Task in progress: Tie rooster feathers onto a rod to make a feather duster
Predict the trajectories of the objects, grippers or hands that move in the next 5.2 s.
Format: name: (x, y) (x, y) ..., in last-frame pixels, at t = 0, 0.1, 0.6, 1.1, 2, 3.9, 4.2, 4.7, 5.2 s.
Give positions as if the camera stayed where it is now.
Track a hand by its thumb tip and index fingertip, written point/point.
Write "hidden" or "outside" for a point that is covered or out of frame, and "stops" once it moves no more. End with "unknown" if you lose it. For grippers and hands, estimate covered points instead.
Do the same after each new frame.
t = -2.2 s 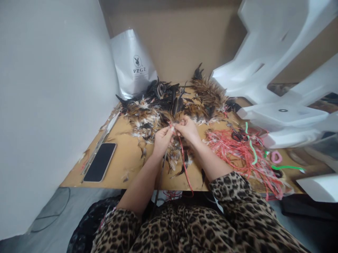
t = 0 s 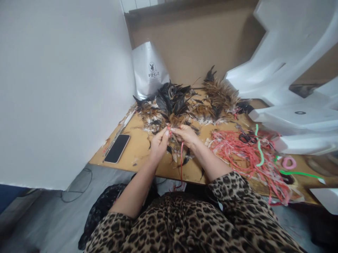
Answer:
feather duster rod with black and brown feathers: (171, 120) (171, 121) (173, 125) (165, 123) (170, 131) (146, 113) (163, 119) (169, 122) (173, 125)
long red plastic string: (182, 155) (182, 155) (184, 156) (184, 155) (183, 160) (187, 166) (187, 163) (178, 169) (183, 168)
right hand: (170, 129)/(175, 132) (170, 130)/(174, 133) (172, 135)/(175, 137) (172, 131)/(173, 133) (169, 138)/(170, 141) (228, 164)/(222, 161) (172, 130)/(171, 127) (171, 134)/(169, 138) (174, 138)/(173, 142)

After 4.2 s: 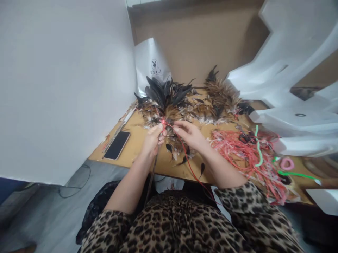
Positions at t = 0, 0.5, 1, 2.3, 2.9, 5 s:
feather duster rod with black and brown feathers: (165, 116) (171, 119) (175, 122) (170, 115) (173, 120) (164, 128)
long red plastic string: (187, 160) (179, 167) (183, 166) (183, 149) (185, 152) (187, 149)
tuft of brown feathers: hidden hidden hidden (208, 112) (176, 114) hidden
left hand: (164, 123)/(163, 130) (171, 128)/(171, 137) (174, 130)/(172, 138) (171, 122)/(170, 129) (173, 123)/(173, 131) (156, 140)/(155, 142)
right hand: (174, 128)/(172, 124) (172, 132)/(170, 136) (175, 136)/(174, 140) (209, 115)/(209, 118) (174, 126)/(178, 128) (162, 144)/(161, 147)

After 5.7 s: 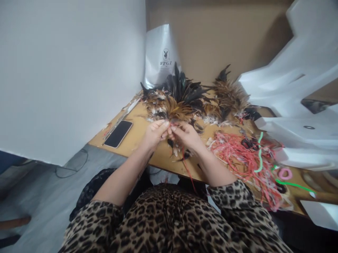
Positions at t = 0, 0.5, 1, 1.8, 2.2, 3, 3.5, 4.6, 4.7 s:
long red plastic string: (185, 164) (173, 160) (174, 160) (187, 155) (195, 145) (193, 148) (194, 150) (191, 151) (191, 153)
tuft of brown feathers: hidden hidden hidden hidden hidden (233, 112) (186, 112) (185, 119) (184, 119)
left hand: (171, 122)/(170, 130) (171, 126)/(169, 134) (170, 130)/(171, 122) (183, 126)/(182, 128) (180, 125)/(178, 127) (181, 124)/(178, 126) (184, 125)/(183, 126) (181, 126)/(181, 125) (179, 126)/(180, 124)
right hand: (170, 127)/(170, 130) (170, 130)/(171, 135) (170, 125)/(172, 131) (180, 126)/(181, 129) (199, 122)/(200, 127) (226, 117)/(227, 120) (188, 124)/(190, 127) (180, 127)/(180, 129) (180, 127)/(180, 131)

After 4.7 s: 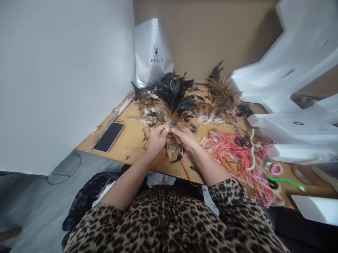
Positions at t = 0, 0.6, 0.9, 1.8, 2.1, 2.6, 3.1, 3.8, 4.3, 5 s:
feather duster rod with black and brown feathers: (172, 120) (169, 124) (170, 141) (166, 120) (168, 121) (166, 126) (169, 120) (177, 119) (169, 114) (169, 108)
long red plastic string: (183, 155) (188, 163) (195, 160) (183, 166) (180, 166) (177, 169) (177, 167) (190, 162) (193, 155) (191, 150)
tuft of brown feathers: hidden hidden hidden hidden hidden hidden hidden hidden (215, 111) (218, 103)
left hand: (170, 127)/(171, 125) (162, 134)/(165, 132) (156, 143)/(163, 138) (169, 129)/(166, 129) (169, 128)/(166, 129) (163, 134)/(161, 132) (166, 132)/(169, 126) (175, 126)/(173, 132) (170, 122)/(168, 127) (170, 116)/(168, 120)
right hand: (170, 128)/(171, 133) (169, 137)/(170, 141) (170, 128)/(171, 129) (165, 129)/(168, 132) (167, 130)/(170, 133) (163, 135)/(168, 139) (167, 127)/(170, 132) (175, 128)/(177, 133) (213, 117)/(214, 119) (210, 109)/(218, 115)

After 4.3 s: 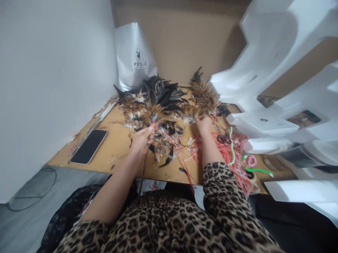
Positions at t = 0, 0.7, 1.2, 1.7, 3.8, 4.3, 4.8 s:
feather duster rod with black and brown feathers: (154, 118) (154, 113) (159, 116) (162, 117) (143, 125) (158, 121) (157, 126)
long red plastic string: (181, 157) (178, 153) (179, 156) (180, 156) hidden (168, 155) (161, 150)
tuft of brown feathers: (199, 112) (199, 106) (164, 113) (166, 114) hidden hidden hidden
left hand: (156, 127)/(154, 131) (155, 121)/(154, 125) (160, 124)/(161, 127) (163, 125)/(165, 127) (133, 136)/(134, 133) (157, 129)/(154, 130) (154, 132)/(153, 132)
right hand: (197, 118)/(198, 120) (193, 111)/(200, 116) (160, 124)/(167, 127) (162, 125)/(168, 126) unknown

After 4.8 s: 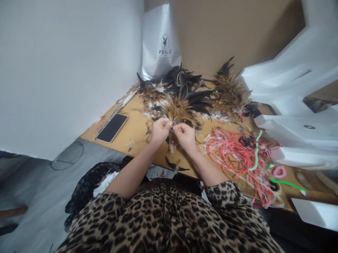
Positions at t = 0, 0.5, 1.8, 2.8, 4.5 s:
feather duster rod with black and brown feathers: (176, 117) (179, 114) (180, 100) (182, 107) (181, 112)
long red plastic string: (178, 141) (181, 144) (195, 125) hidden (202, 167)
tuft of brown feathers: hidden hidden (209, 105) (186, 100) hidden
left hand: (172, 123)/(171, 122) (173, 123)/(176, 120) (178, 111)/(180, 110) (181, 111)/(182, 113) (173, 120)/(175, 115)
right hand: (174, 127)/(174, 132) (175, 119)/(178, 125) (208, 113)/(208, 114) (184, 110)/(186, 114) (176, 122)/(175, 127)

